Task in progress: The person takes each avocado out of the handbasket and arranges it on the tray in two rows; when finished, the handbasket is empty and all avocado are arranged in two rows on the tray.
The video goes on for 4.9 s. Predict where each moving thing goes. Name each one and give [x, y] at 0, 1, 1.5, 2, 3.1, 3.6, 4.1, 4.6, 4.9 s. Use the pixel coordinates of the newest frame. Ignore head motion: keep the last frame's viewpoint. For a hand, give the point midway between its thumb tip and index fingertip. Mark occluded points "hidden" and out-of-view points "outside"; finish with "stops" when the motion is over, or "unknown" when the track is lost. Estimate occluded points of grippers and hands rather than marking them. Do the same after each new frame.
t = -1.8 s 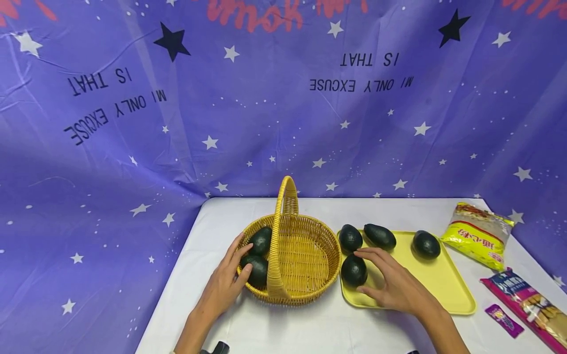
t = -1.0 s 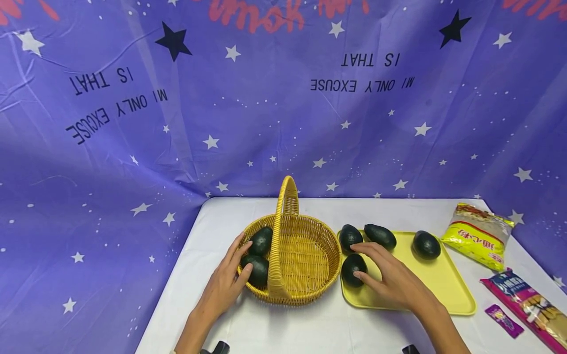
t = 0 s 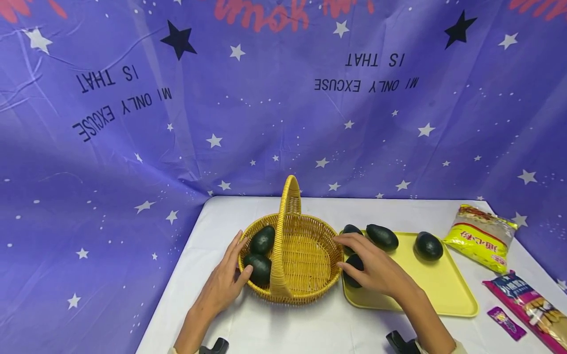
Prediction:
right hand: [335, 253] [296, 256] [284, 257] [270, 260] [256, 268] [253, 271] [255, 276] stops

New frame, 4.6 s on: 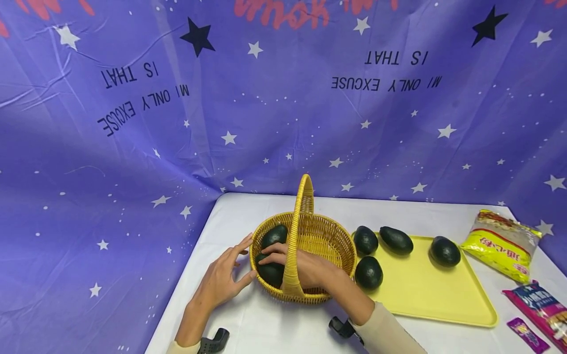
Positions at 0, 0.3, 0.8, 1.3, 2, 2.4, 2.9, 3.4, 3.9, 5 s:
dark green avocado: [270, 269] [271, 270] [274, 270] [277, 269] [281, 267] [286, 266] [292, 265] [297, 265] [304, 262] [316, 254]
right hand: [267, 276] [267, 277] [270, 277] [273, 275] [276, 272] [281, 269] [289, 268] [295, 268] [299, 265] [312, 260]

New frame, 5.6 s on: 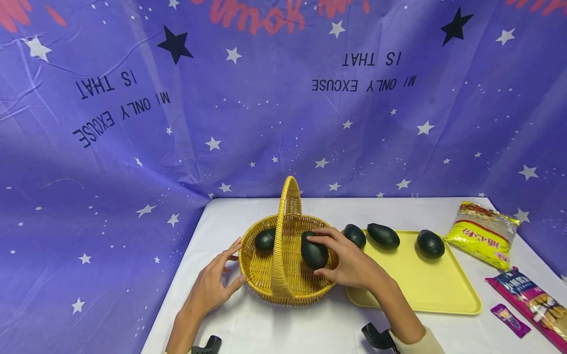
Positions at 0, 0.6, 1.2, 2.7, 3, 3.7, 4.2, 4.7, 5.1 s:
dark green avocado: [314, 251] [324, 248] [341, 245] [374, 245] [380, 247] [386, 252] [387, 257] [388, 259] [388, 263]
right hand: [310, 258] [320, 255] [337, 252] [372, 253] [377, 254] [383, 258] [384, 262] [385, 264] [386, 268]

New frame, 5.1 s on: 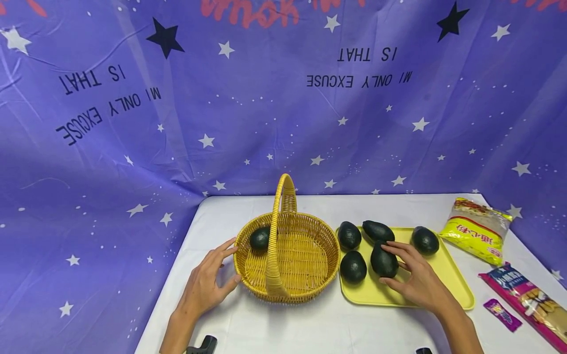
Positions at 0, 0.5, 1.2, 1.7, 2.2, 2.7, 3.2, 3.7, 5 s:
right hand: [381, 265] [380, 269] [381, 270] [381, 270] [381, 269] [383, 265] [380, 263] [374, 259] [353, 251]

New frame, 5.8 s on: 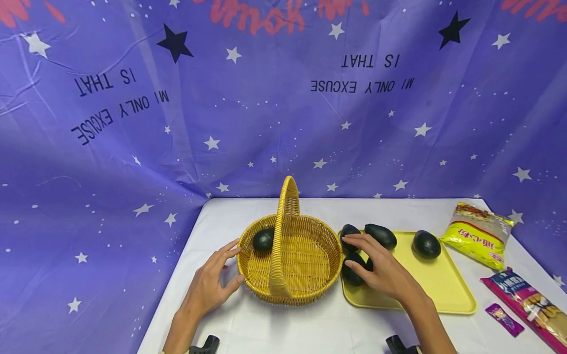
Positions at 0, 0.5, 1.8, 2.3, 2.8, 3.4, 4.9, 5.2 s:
right hand: [345, 253] [337, 253] [315, 253] [306, 254] [300, 254] [292, 253] [275, 252] [271, 250]

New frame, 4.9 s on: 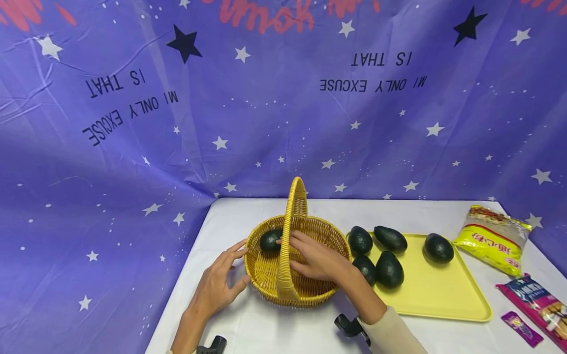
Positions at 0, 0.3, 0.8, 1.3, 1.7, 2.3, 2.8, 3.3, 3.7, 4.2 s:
dark green avocado: [272, 241] [272, 241] [272, 241] [271, 242] [271, 249] [273, 252] [273, 254] [275, 255] [282, 250] [299, 244]
right hand: [282, 253] [278, 251] [272, 250] [267, 244] [265, 251] [267, 258] [268, 259] [269, 258] [277, 253] [292, 246]

